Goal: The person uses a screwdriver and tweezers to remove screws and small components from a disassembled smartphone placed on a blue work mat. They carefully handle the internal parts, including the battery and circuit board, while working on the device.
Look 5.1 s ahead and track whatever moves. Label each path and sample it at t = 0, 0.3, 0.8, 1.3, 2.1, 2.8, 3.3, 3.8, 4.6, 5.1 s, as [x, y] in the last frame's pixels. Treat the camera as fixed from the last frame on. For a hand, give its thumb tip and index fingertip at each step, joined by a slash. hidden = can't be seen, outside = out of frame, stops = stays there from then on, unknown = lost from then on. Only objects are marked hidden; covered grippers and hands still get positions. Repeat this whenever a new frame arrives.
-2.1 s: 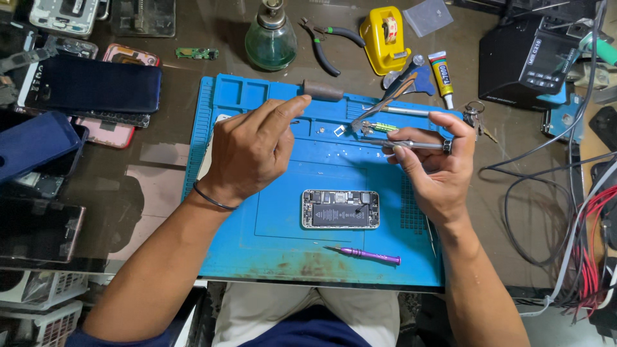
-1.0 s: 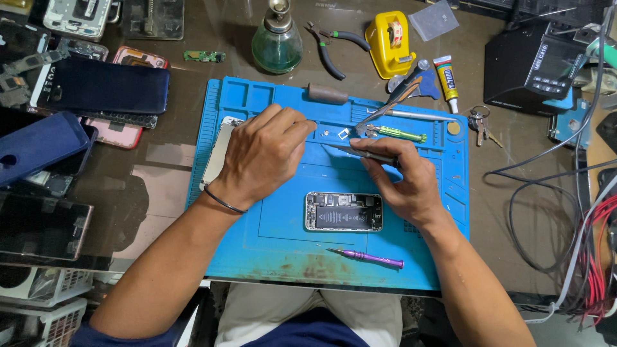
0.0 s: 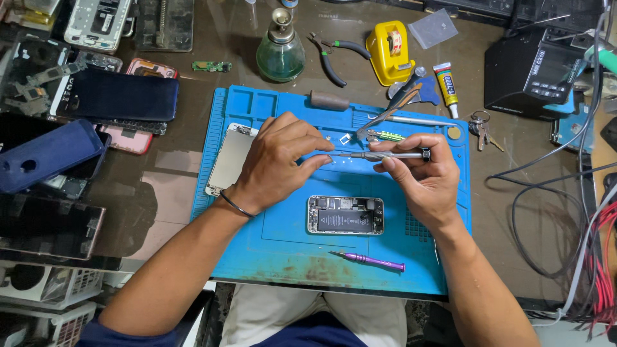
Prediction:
silver precision screwdriver: [382, 155] [382, 156] [382, 156] [384, 155] [383, 157] [382, 158] [387, 158] [389, 161] [423, 158] [408, 210]
left hand: [329, 160]/[332, 154] [328, 161]/[329, 159] [328, 163]/[329, 161] [327, 161]/[328, 161] [328, 162]/[327, 162] [328, 163]/[328, 163] [333, 172]/[334, 157] [337, 167]/[337, 160] [319, 162]/[320, 163] [335, 182]/[331, 184]
right hand: [389, 164]/[404, 150] [391, 164]/[404, 151] [391, 165]/[406, 151] [394, 165]/[409, 151] [392, 167]/[407, 153] [391, 167]/[405, 155] [396, 170]/[413, 155] [395, 173]/[414, 159] [417, 169]/[452, 153] [401, 216]/[437, 204]

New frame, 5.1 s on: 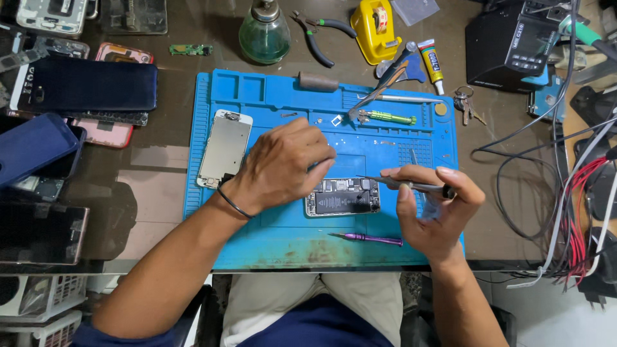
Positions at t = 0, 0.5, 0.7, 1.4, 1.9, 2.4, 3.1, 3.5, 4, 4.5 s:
silver precision screwdriver: [409, 185] [390, 183] [388, 183] [378, 173] [367, 176] [367, 173] [367, 173] [373, 173] [389, 166] [407, 162]
left hand: [332, 164]/[327, 166] [330, 167]/[317, 173] [330, 165]/[317, 171] [329, 162]/[313, 168] [327, 156]/[314, 161] [331, 160]/[313, 160] [330, 155]/[314, 155] [313, 133]/[305, 139] [318, 137]/[318, 139] [337, 171]/[340, 169]
right hand: [402, 191]/[438, 176] [386, 192]/[411, 177] [382, 189]/[406, 175] [371, 181]/[373, 164] [366, 184]/[391, 179] [359, 183]/[391, 172] [363, 189]/[366, 162] [367, 185]/[367, 154] [378, 174]/[395, 136] [396, 168]/[430, 131]

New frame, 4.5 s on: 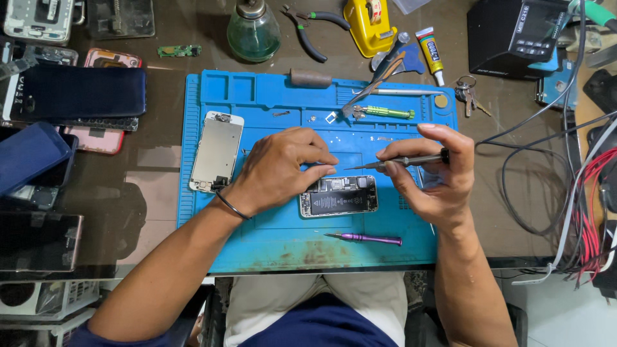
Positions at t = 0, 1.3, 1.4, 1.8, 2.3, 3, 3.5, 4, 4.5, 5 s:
silver precision screwdriver: [400, 162] [361, 152] [360, 152] [358, 151] [373, 150] [414, 140] [388, 157] [384, 161] [391, 159] [392, 159]
left hand: [329, 172]/[333, 170] [303, 133]/[296, 136] [302, 133]/[296, 136] [303, 142]/[304, 142] [312, 147]/[311, 147] [314, 147]/[315, 145] [330, 156]/[330, 146] [330, 154]/[331, 149] [333, 156]/[337, 148] [336, 157]/[338, 148]
right hand: [390, 168]/[423, 130] [359, 163]/[374, 135] [357, 163]/[371, 135] [358, 161]/[371, 134] [372, 159]/[392, 131] [406, 151]/[450, 120] [387, 164]/[417, 139] [379, 167]/[405, 149] [389, 166]/[422, 148] [389, 166]/[422, 147]

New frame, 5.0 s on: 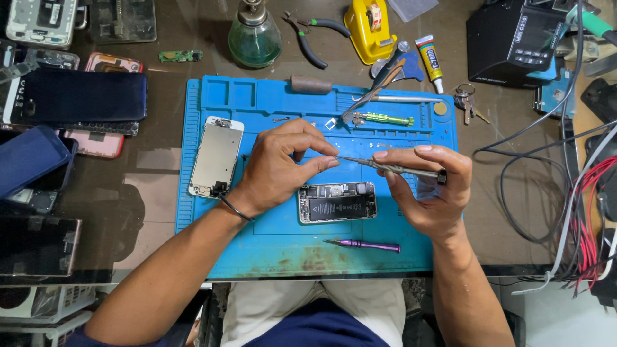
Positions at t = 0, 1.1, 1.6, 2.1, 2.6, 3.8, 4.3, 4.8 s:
silver precision screwdriver: [392, 168] [384, 185] [381, 186] [356, 187] [360, 188] [366, 182] [386, 178] [390, 163]
left hand: [336, 164]/[338, 155] [327, 193]/[323, 184] [327, 193]/[323, 183] [330, 197]/[322, 182] [328, 197]/[308, 186] [310, 144]/[287, 153] [314, 147]/[301, 150] [340, 187]/[334, 172]
right hand: [389, 174]/[422, 156] [377, 192]/[398, 168] [373, 191]/[387, 167] [358, 202]/[368, 198] [372, 194]/[388, 200] [358, 197]/[353, 169] [374, 193]/[379, 154] [381, 174]/[409, 138]

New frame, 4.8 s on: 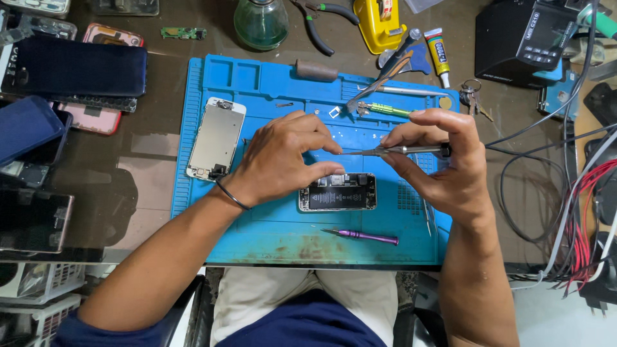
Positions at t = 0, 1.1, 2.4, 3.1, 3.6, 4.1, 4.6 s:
silver precision screwdriver: [397, 150] [433, 121] [445, 128] [464, 126] [429, 132] [427, 134] [428, 148]
left hand: [343, 174]/[338, 158] [318, 130]/[314, 131] [319, 134]/[319, 133] [326, 139]/[325, 131] [299, 113]/[309, 101] [283, 89]/[291, 67] [252, 68]/[261, 57]
right hand: [387, 161]/[419, 124] [429, 130]/[463, 100] [441, 124]/[475, 100] [457, 121]/[496, 100] [426, 135]/[457, 112] [430, 134]/[460, 114] [428, 138]/[460, 119]

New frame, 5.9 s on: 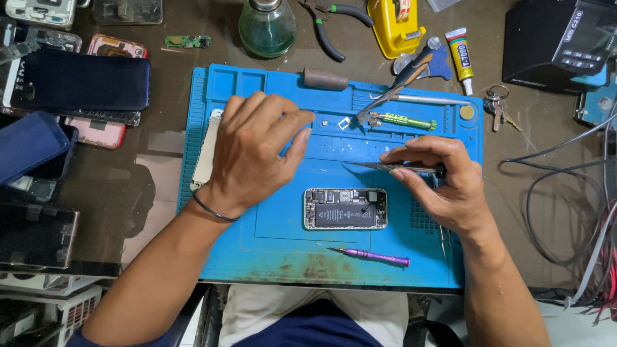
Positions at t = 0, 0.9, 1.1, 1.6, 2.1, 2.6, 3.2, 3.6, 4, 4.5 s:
silver precision screwdriver: [397, 168] [395, 166] [396, 166] [411, 161] [411, 157] [398, 162] [372, 158] [381, 157] [385, 159] [385, 162]
left hand: [307, 131]/[312, 125] [312, 147]/[330, 143] [333, 167]/[337, 153] [340, 152]/[336, 153] [345, 151]/[345, 149] [325, 135]/[331, 136] [308, 127]/[325, 128] [315, 148]/[329, 132] [326, 151]/[328, 147] [329, 150]/[327, 151]
right hand: [397, 179]/[412, 151] [395, 178]/[410, 150] [397, 177]/[415, 149] [407, 169]/[434, 144] [412, 163]/[440, 137] [398, 170]/[422, 144] [371, 168]/[387, 143] [385, 170]/[406, 141] [387, 172]/[411, 144] [388, 172]/[410, 147]

